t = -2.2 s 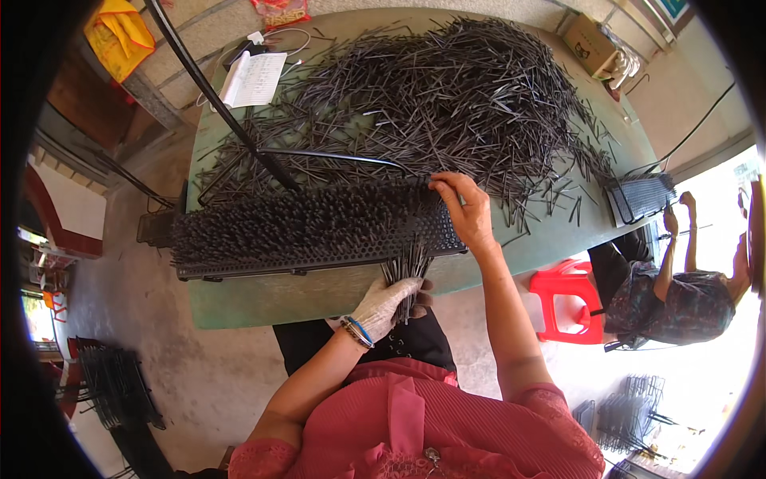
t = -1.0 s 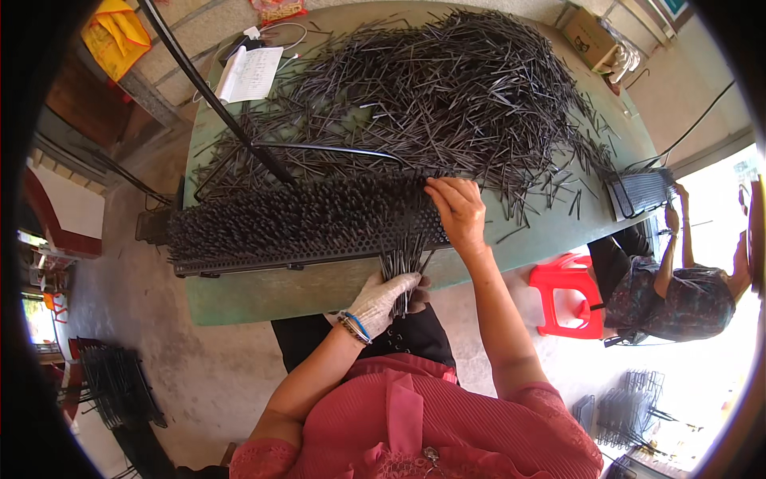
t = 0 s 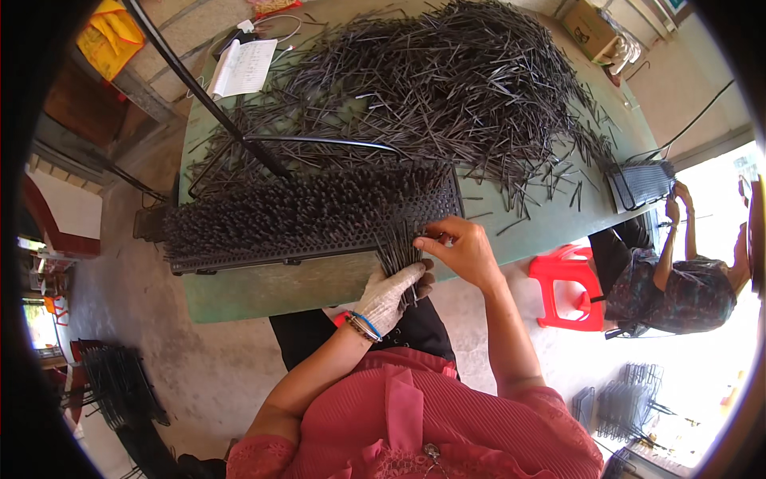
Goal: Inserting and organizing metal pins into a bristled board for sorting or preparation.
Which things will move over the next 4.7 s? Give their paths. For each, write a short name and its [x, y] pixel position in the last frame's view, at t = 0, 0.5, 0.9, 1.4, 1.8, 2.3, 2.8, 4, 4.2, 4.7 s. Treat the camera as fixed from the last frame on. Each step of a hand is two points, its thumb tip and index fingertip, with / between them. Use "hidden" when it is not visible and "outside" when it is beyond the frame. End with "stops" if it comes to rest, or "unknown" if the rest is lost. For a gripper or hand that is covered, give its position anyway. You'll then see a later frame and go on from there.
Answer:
dark metal pin: [419, 243] [432, 239] [446, 175] [442, 174] hidden hidden hidden hidden hidden hidden
right hand: [423, 241]/[429, 231] [445, 217]/[441, 212] [456, 173]/[455, 163] [450, 175]/[450, 167] [439, 186]/[440, 168] [440, 186]/[439, 173] [424, 243]/[430, 235] [468, 168]/[463, 163] [467, 171]/[464, 165] [457, 174]/[457, 164]

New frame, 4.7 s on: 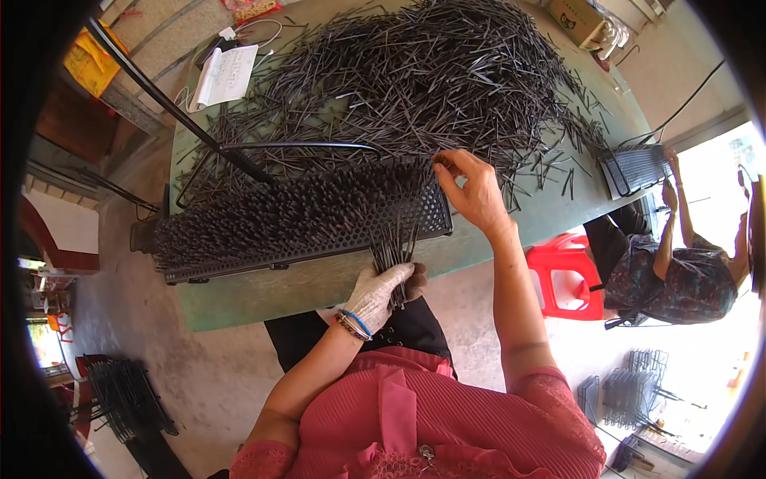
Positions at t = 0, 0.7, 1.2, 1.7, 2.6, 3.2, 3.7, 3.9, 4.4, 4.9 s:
dark metal pin: hidden hidden hidden hidden hidden hidden hidden hidden [430, 236] [439, 171]
right hand: [440, 169]/[439, 158] [438, 176]/[440, 172] [436, 180]/[441, 176] [436, 183]/[441, 179] [440, 161]/[453, 129] [439, 167]/[446, 137] [440, 175]/[434, 156] [442, 176]/[433, 158] [443, 207]/[445, 189] [447, 164]/[454, 147]

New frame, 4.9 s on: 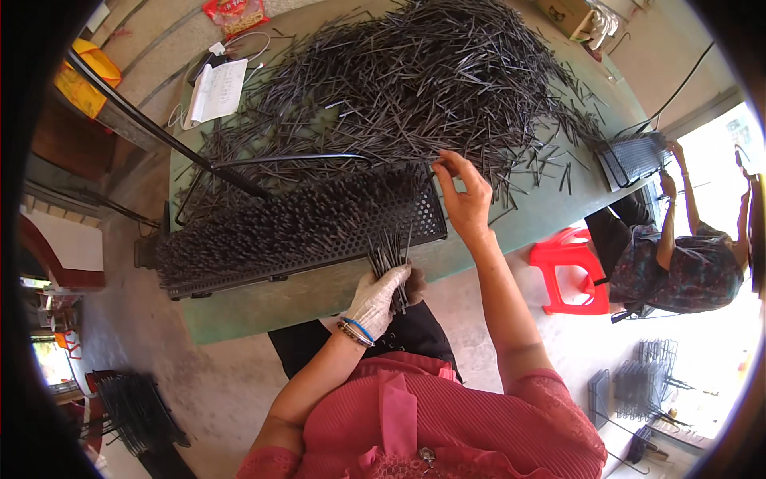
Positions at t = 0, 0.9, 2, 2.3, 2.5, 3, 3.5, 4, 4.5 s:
dark metal pin: hidden hidden [409, 234] [402, 211] [420, 195] [411, 193] hidden hidden hidden
left hand: [404, 268]/[410, 267] [408, 269]/[412, 266] [400, 270]/[403, 261] [397, 267]/[399, 260] [391, 266]/[394, 258] [398, 269]/[400, 259] stops
right hand: [438, 167]/[444, 150] [452, 170]/[462, 148] [405, 224]/[404, 222] [405, 201]/[402, 189] [426, 193]/[423, 177] [411, 195]/[412, 189] [391, 187]/[394, 177] [393, 186]/[393, 178] [391, 195]/[391, 184]

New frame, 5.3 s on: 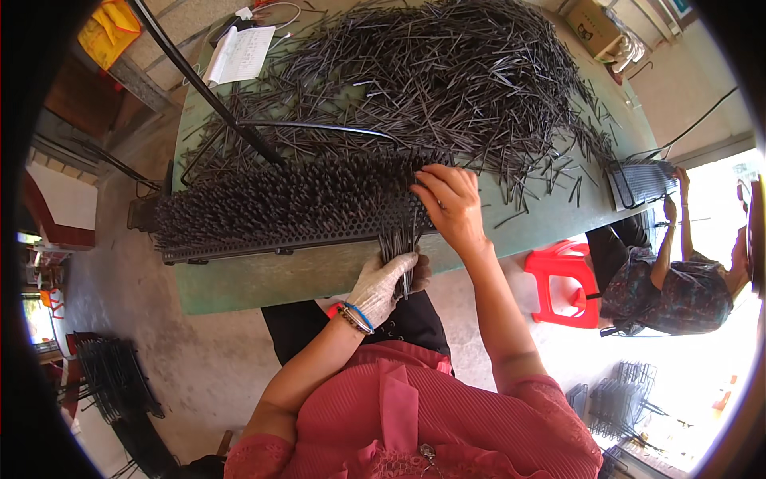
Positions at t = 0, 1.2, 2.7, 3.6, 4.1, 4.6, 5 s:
right hand: [417, 188]/[420, 179] [425, 172]/[429, 161] [425, 230]/[428, 229] [447, 167]/[446, 155] [443, 173]/[442, 163] [434, 184]/[429, 169] [420, 222]/[425, 211]

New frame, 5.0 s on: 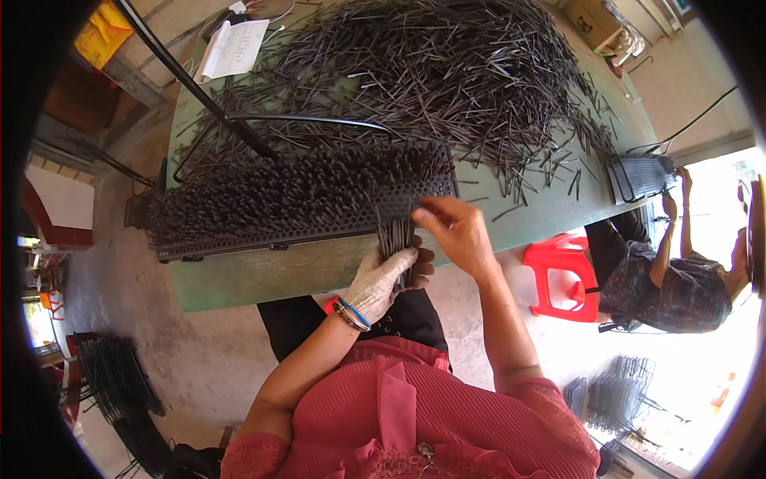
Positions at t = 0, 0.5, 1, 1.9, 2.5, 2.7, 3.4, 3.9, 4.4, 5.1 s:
dark metal pin: hidden [423, 235] [425, 206] [409, 172] hidden hidden hidden hidden hidden hidden
right hand: [416, 216]/[422, 204] [421, 223]/[420, 220] [443, 190]/[437, 183] [422, 167]/[421, 155] [404, 184]/[400, 167] [403, 177]/[397, 159] [408, 193]/[404, 182] [404, 162]/[409, 148] [403, 181]/[401, 168] [435, 205]/[432, 192]

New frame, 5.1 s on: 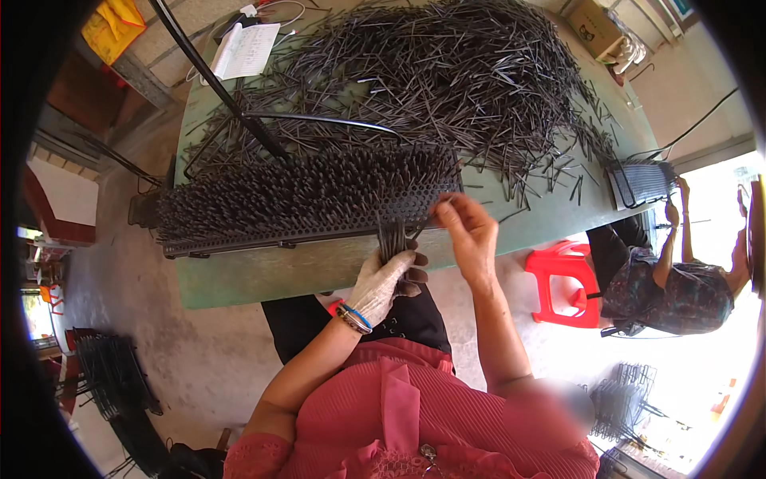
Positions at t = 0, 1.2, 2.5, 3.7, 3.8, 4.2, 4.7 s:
right hand: [442, 206]/[438, 194] [423, 173]/[421, 160] [419, 230]/[423, 233] [425, 179]/[429, 167] [426, 178]/[429, 167] [425, 179]/[429, 169] [420, 183]/[423, 174]

